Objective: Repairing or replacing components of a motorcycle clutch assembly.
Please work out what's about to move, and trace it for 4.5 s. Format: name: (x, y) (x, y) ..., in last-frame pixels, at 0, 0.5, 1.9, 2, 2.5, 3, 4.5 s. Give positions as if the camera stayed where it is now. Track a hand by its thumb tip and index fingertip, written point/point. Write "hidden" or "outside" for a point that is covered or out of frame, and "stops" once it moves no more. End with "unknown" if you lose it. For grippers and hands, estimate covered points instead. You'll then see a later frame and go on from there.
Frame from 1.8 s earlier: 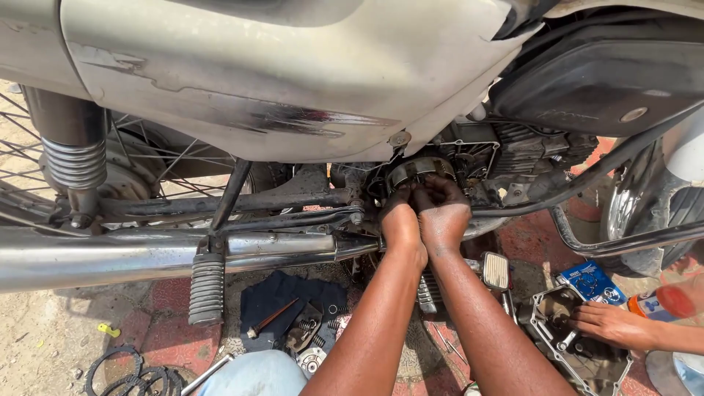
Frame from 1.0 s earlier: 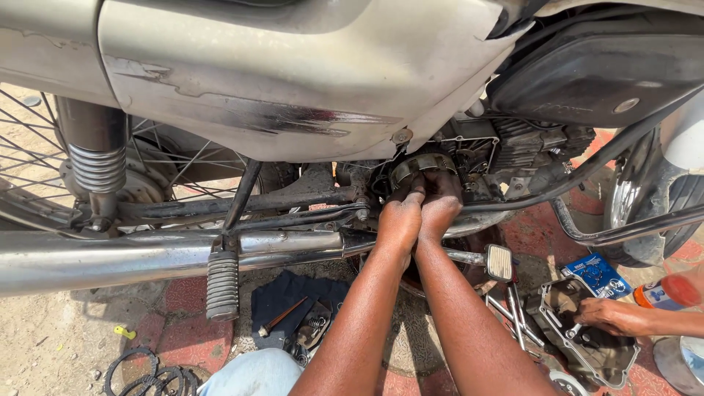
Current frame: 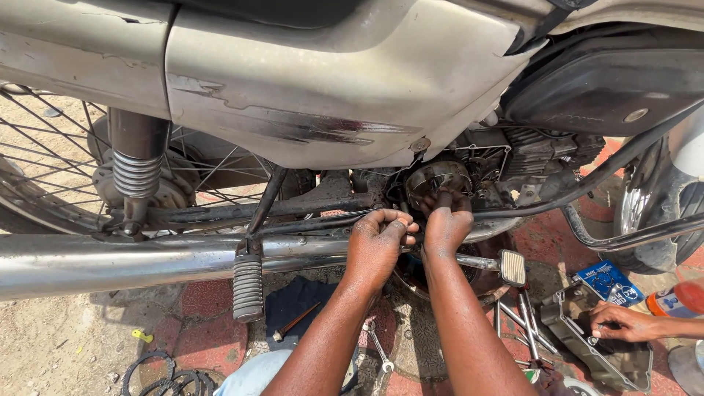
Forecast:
left hand: (403, 219)/(409, 218) (405, 220)/(410, 221) (375, 197)/(376, 195) (377, 203)/(378, 200) (415, 246)/(415, 238) (425, 264)/(434, 243) (418, 264)/(415, 254)
right hand: (444, 190)/(445, 189) (429, 187)/(443, 186) (346, 294)/(346, 287) (345, 299)/(346, 291) (410, 255)/(405, 258) (424, 252)/(419, 257) (419, 261)/(404, 264)

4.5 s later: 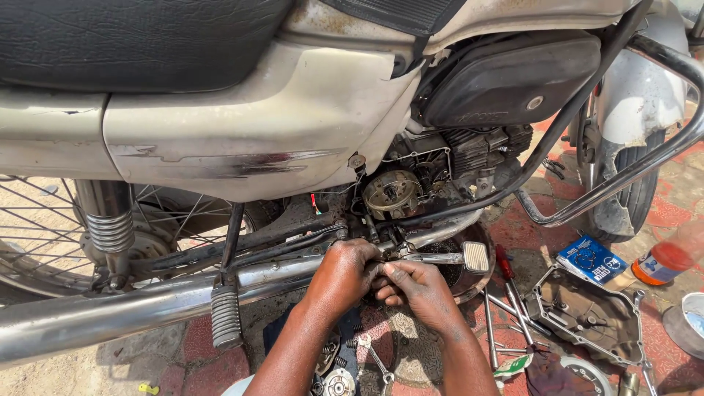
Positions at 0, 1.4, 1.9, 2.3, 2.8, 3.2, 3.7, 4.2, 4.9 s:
left hand: (383, 273)/(380, 263) (362, 222)/(367, 222) (363, 221)/(368, 222) (364, 222)/(369, 222) (369, 221)/(373, 221) (374, 223)/(380, 223) (371, 220)/(378, 220) (372, 219)/(379, 220) (380, 213)/(384, 211)
right hand: (388, 269)/(377, 275) (394, 206)/(405, 199) (395, 202)/(406, 196) (395, 199)/(407, 193) (397, 200)/(403, 195) (408, 190)/(403, 199) (393, 195)/(403, 194) (400, 191)/(404, 199) (395, 193)/(401, 206)

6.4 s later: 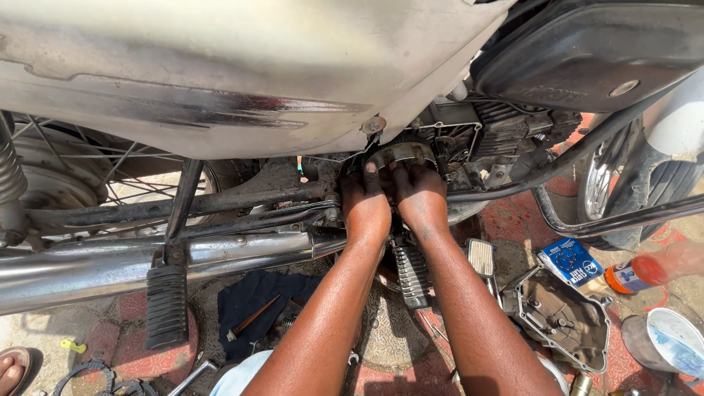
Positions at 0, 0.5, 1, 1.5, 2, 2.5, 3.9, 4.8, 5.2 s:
maroon cloth rag: (519, 379) (519, 379) (519, 379) (519, 379) (519, 379) (513, 347) outside outside outside
left hand: (369, 163)/(366, 173) (373, 172)/(379, 184) (375, 185)/(368, 183) (338, 179)/(325, 147) (429, 221)/(407, 188) (459, 295)/(466, 271) (424, 314)/(426, 324) (432, 337)/(440, 338) (414, 323)/(416, 318)
right hand: (396, 163)/(399, 178) (391, 165)/(403, 170) (397, 165)/(412, 165) (377, 241)/(381, 236) (386, 350)/(393, 342) (506, 367)/(526, 337) (416, 395)/(414, 365) (462, 338)/(459, 315) (441, 349)/(432, 326)

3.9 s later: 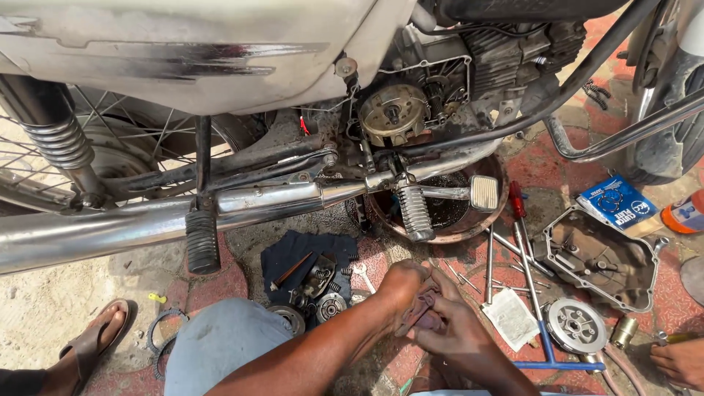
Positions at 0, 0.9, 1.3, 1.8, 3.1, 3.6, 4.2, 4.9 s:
maroon cloth rag: (424, 315) (440, 327) (406, 304) (431, 313) (452, 328) (409, 299) hidden hidden
left hand: (427, 263)/(432, 273) (434, 282)/(446, 286) (416, 270)/(421, 267) (419, 271)/(433, 280) (450, 327)/(457, 280) (408, 253)/(408, 259) (469, 368)/(482, 350) (466, 361)/(477, 353)
right hand: (413, 331)/(416, 308) (458, 280)/(465, 264) (438, 290)/(439, 276) (455, 307)/(444, 300) (466, 279)/(454, 275) (412, 302)/(428, 276) (621, 312)/(622, 306) (610, 325)/(608, 324)

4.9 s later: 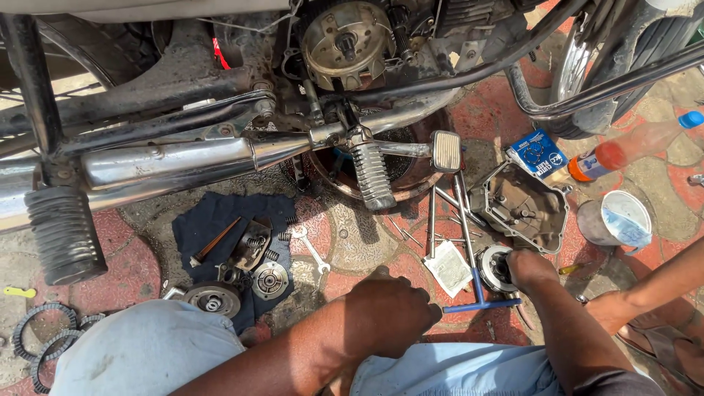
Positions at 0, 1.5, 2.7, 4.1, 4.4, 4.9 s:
silver clutch hub with stacked plates: (499, 268) hidden outside (518, 308) (423, 159) (385, 79)
left hand: (405, 336)/(416, 325) (470, 360)/(450, 221) (414, 306)/(428, 276) (381, 232)/(386, 220) (363, 163)/(363, 155) (337, 134)/(347, 106)
right hand: (517, 271)/(516, 270) (436, 298)/(434, 273) (435, 303)/(441, 291) (413, 230)/(431, 229) (392, 162)/(409, 160) (380, 127)/(398, 138)

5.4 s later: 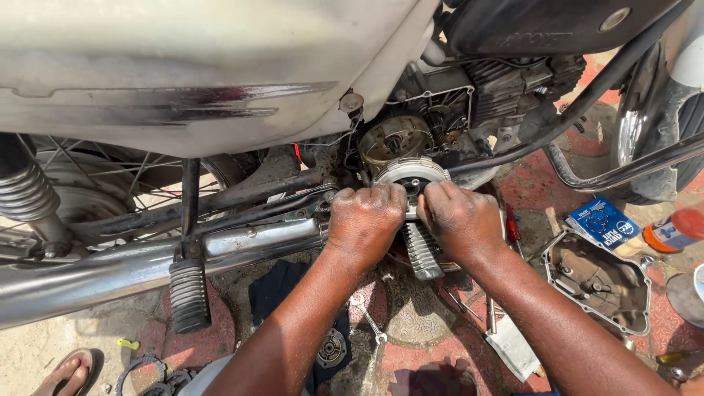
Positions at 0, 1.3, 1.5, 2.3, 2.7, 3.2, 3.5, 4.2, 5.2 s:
silver clutch hub with stacked plates: (411, 181) (398, 153) (400, 150) (401, 153) (403, 154) (398, 155) (409, 163) (409, 156) (418, 150)
left hand: (390, 207)/(388, 201) (383, 189)/(385, 178) (382, 191)/(385, 176) (383, 189)/(385, 173) (383, 190)/(389, 169) (382, 193)/(382, 175) (377, 200)/(382, 185) (388, 187)/(397, 169) (399, 182)/(406, 167)
right hand: (419, 198)/(434, 204) (412, 170)/(421, 169) (411, 168)/(421, 167) (416, 169)/(424, 169) (415, 166)/(424, 170) (411, 169)/(420, 173) (413, 181)/(419, 175) (413, 174)/(426, 177) (420, 174)/(432, 172)

